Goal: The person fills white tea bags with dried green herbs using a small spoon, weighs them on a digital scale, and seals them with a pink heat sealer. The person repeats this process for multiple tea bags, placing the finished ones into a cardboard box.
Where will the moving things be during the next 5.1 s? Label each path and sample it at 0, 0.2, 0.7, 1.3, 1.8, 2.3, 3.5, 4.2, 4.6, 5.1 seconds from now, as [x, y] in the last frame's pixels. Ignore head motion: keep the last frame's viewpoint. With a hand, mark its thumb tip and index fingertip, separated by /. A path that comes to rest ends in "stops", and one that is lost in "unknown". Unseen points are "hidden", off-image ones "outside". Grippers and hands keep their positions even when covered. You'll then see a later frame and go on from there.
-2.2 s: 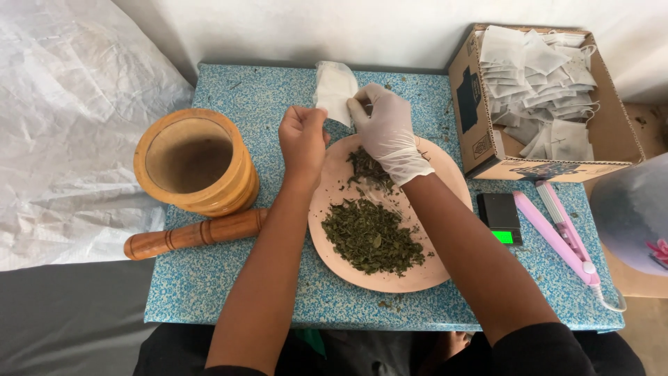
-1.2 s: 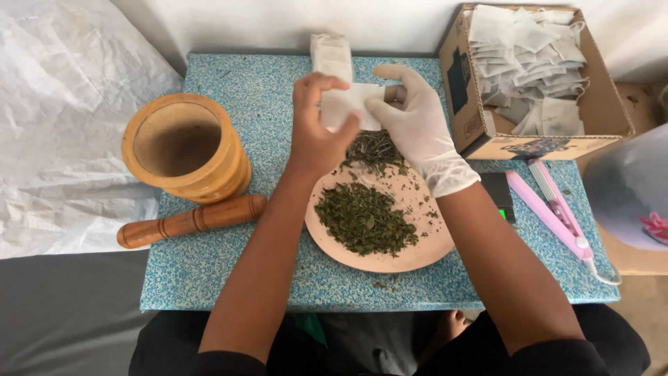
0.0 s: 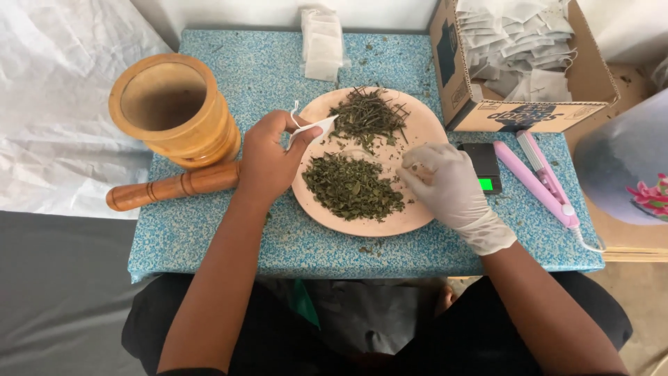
white drawstring tea bag: [317, 129] [316, 129] [313, 128] [317, 130] [317, 130] [328, 137] [356, 151] [349, 153] [345, 150] [325, 137]
clear plastic spoon: [395, 165] [383, 150] [381, 147] [364, 165] [373, 168] [393, 148] [380, 150] [384, 150] [387, 148] [415, 132]
left hand: [315, 126]/[301, 133] [314, 121]/[304, 124] [313, 117]/[308, 121] [318, 121]/[308, 126] [318, 120]/[307, 130] [329, 128]/[329, 129] [350, 150]/[356, 144] [352, 170]/[361, 124] [346, 159]/[353, 123] [333, 149]/[331, 109]
right hand: [402, 169]/[403, 166] [398, 154]/[399, 146] [408, 141]/[397, 140] [386, 161]/[376, 160] [400, 162]/[391, 163] [431, 150]/[418, 146] [407, 159]/[387, 157] [410, 150]/[398, 158] [420, 151]/[405, 157] [444, 134]/[461, 112]

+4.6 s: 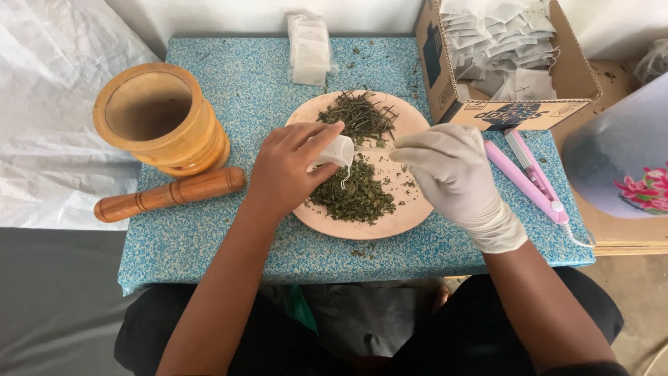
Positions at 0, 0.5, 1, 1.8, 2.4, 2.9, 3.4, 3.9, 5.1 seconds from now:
white drawstring tea bag: [335, 153] [315, 140] [307, 136] [311, 138] [315, 140] [316, 142] [320, 144] stops
clear plastic spoon: [376, 149] [403, 133] [381, 129] [409, 143] [404, 150] stops
left hand: [337, 162]/[342, 126] [323, 152]/[319, 113] [324, 146]/[311, 109] [326, 148]/[316, 112] [328, 151]/[320, 114] [329, 151]/[323, 115] [332, 155]/[327, 117] stops
right hand: [409, 152]/[394, 158] [433, 134]/[448, 111] [393, 125]/[394, 120] [442, 127]/[435, 131] [429, 137]/[420, 138] [429, 138]/[421, 138] [428, 140]/[423, 138] [426, 139]/[421, 141] [431, 138]/[426, 139]

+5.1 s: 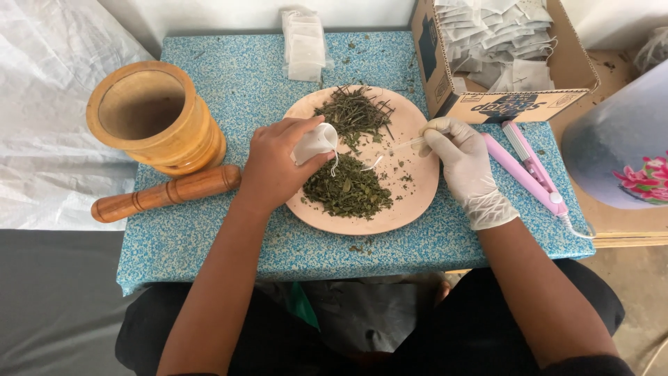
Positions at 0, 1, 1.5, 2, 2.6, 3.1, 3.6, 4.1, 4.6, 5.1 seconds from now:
white drawstring tea bag: [316, 143] [326, 150] [334, 154] [334, 153] [336, 154] [340, 152] [335, 144] stops
clear plastic spoon: [399, 146] [393, 138] [380, 147] [377, 151] [375, 149] [375, 144] [365, 129] [361, 137] [361, 141] [358, 143]
left hand: [328, 155]/[323, 119] [339, 165]/[332, 124] [344, 169]/[340, 128] [342, 169]/[340, 127] [344, 169]/[341, 125] [349, 165]/[346, 127] [342, 157]/[339, 115] [342, 162]/[345, 118] stops
right hand: [427, 133]/[422, 134] [432, 130]/[429, 130] [408, 141]/[404, 138] [400, 148]/[393, 143] [403, 148]/[402, 127] [396, 143]/[401, 128] [382, 121]/[378, 123] [363, 133]/[364, 139] [371, 136]/[373, 137] [361, 138]/[361, 139]

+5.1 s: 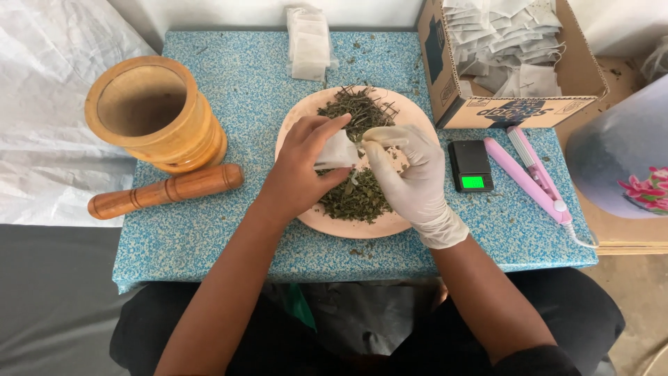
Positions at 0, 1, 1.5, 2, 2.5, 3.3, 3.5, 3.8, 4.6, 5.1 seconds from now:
white drawstring tea bag: [336, 150] [310, 133] [305, 127] [303, 125] [309, 128] [312, 132] [312, 133] [313, 134] [323, 136] [326, 139]
clear plastic spoon: [361, 146] [390, 128] [369, 149] [357, 162] [376, 167] [377, 182] [384, 179] [386, 158] [401, 134] [393, 149]
left hand: [347, 166]/[349, 116] [320, 153]/[314, 107] [322, 145]/[302, 97] [321, 143]/[299, 94] [325, 147]/[306, 97] [327, 150]/[309, 100] [328, 151]/[311, 102] [328, 151]/[311, 102] [340, 153]/[325, 104] [341, 157]/[329, 108]
right hand: [364, 142]/[364, 142] [414, 118]/[417, 122] [394, 146]/[386, 138] [382, 160]/[370, 154] [402, 150]/[396, 141] [392, 163]/[387, 155] [401, 159]/[394, 152] [419, 133]/[411, 131] [430, 124]/[426, 120] [415, 137]/[411, 134]

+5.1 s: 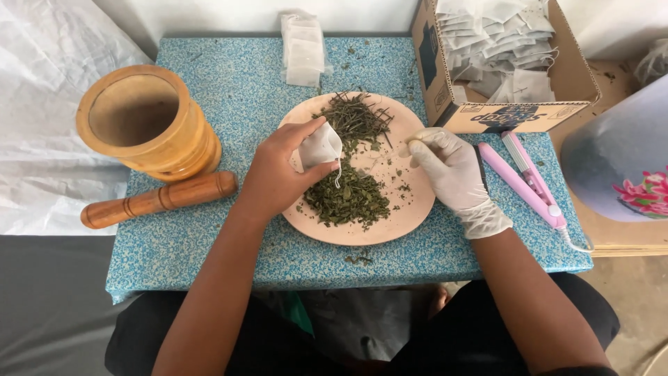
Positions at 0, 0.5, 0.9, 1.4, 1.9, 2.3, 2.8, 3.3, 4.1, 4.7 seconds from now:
white drawstring tea bag: [320, 146] [320, 150] [320, 150] [321, 152] [321, 151] [322, 153] [328, 156] [329, 156] [328, 151] [310, 138]
clear plastic spoon: [388, 155] [390, 154] [388, 159] [390, 156] [392, 154] [398, 149] [402, 144] [391, 149] [380, 156] [388, 136]
left hand: [336, 164]/[323, 115] [333, 167]/[325, 119] [334, 169]/[326, 122] [333, 170]/[328, 123] [333, 169]/[328, 124] [332, 170]/[328, 126] [338, 173]/[334, 127] [339, 174]/[337, 128] [333, 166]/[329, 120] [318, 141]/[305, 120]
right hand: [409, 143]/[406, 140] [414, 142]/[409, 140] [408, 145]/[406, 143] [413, 139]/[412, 140] [415, 139]/[415, 139] [427, 133]/[425, 134] [444, 128]/[443, 127] [409, 141]/[412, 141] [388, 163]/[391, 152] [428, 146]/[427, 138]

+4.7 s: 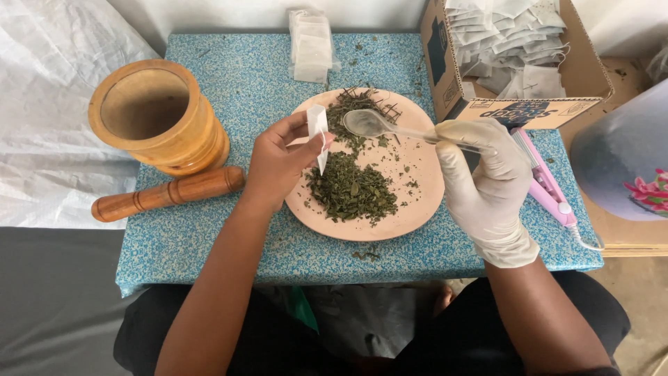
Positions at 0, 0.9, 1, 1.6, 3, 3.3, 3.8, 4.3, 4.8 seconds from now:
white drawstring tea bag: [318, 134] [311, 128] [310, 129] [313, 130] [312, 130] [312, 130] [329, 140] [338, 156] [332, 140]
clear plastic spoon: [399, 131] [390, 131] [385, 136] [378, 151] [364, 192] [370, 185] [426, 150] [398, 155] [387, 157]
left hand: [327, 136]/[313, 116] [330, 141]/[304, 104] [329, 142]/[302, 104] [331, 143]/[305, 107] [331, 142]/[303, 106] [331, 143]/[304, 107] [346, 160]/[327, 117] [349, 172]/[337, 133] [340, 160]/[329, 116]
right hand: [439, 141]/[438, 133] [417, 128]/[418, 122] [407, 133]/[405, 126] [406, 142]/[402, 135] [384, 175]/[376, 173] [389, 170]/[383, 168] [461, 122]/[456, 125] [418, 137]/[412, 140] [412, 151]/[406, 142]

